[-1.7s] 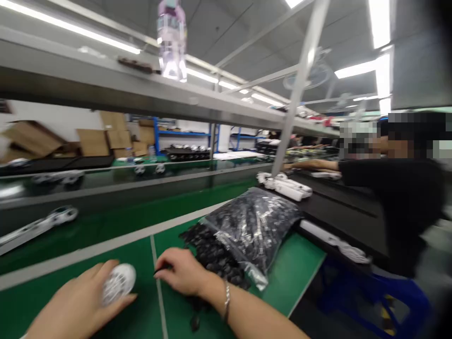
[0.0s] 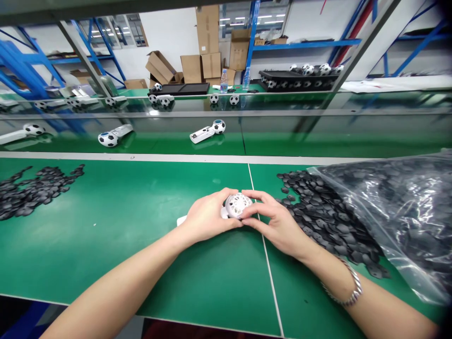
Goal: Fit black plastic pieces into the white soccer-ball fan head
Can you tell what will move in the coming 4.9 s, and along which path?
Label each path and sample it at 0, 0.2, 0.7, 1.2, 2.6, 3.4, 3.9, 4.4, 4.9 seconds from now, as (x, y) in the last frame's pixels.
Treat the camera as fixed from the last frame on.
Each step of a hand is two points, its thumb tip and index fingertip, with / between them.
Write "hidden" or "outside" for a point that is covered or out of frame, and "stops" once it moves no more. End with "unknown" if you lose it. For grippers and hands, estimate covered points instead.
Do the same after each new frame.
white soccer-ball handheld fan: (234, 206) (234, 206) (238, 207) (233, 211) (229, 211) (231, 211) (234, 216) stops
black plastic pentagon piece: (239, 219) (238, 218) (240, 217) (233, 221) (224, 220) (225, 221) hidden hidden hidden
black plastic pentagon piece: hidden hidden hidden hidden (240, 225) (242, 224) (230, 230) stops
black plastic pentagon piece: hidden hidden hidden hidden hidden hidden hidden (256, 220) (244, 227)
left hand: (242, 223)/(241, 195) (242, 222)/(240, 194) (240, 216)/(238, 192) (220, 214)/(238, 195) (245, 234)/(238, 198) (244, 233)/(240, 202) (237, 239)/(249, 209) (231, 238)/(249, 210) (245, 234)/(249, 212)
right hand: (245, 218)/(242, 216) (245, 217)/(243, 214) (243, 217)/(241, 196) (274, 201)/(274, 202) (245, 225)/(243, 228) (281, 197)/(283, 195) (267, 206)/(263, 205) (256, 222)/(257, 222) (247, 227)/(250, 228)

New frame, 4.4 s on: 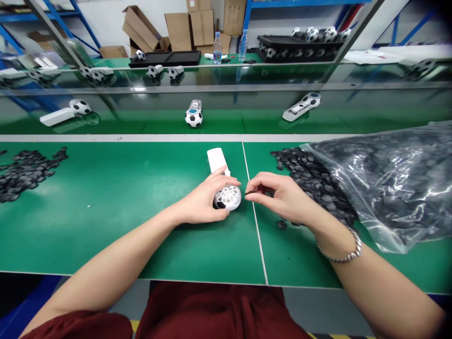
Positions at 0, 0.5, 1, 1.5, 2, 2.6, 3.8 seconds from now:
black plastic pentagon piece: (248, 194) (236, 201) (235, 201) (235, 209) (221, 202) (219, 206) hidden
black plastic pentagon piece: hidden hidden hidden hidden (243, 187) (243, 191) (228, 195)
left hand: (225, 211)/(241, 186) (238, 208)/(241, 188) (233, 208)/(240, 190) (235, 219)/(238, 189) (225, 207)/(233, 186) (228, 211)/(232, 186) (232, 201)/(231, 182)
right hand: (248, 196)/(249, 196) (239, 201)/(242, 201) (274, 167)/(277, 169) (283, 163)/(281, 163) (247, 187)/(245, 184) (243, 194)/(244, 195) (231, 196)/(235, 193)

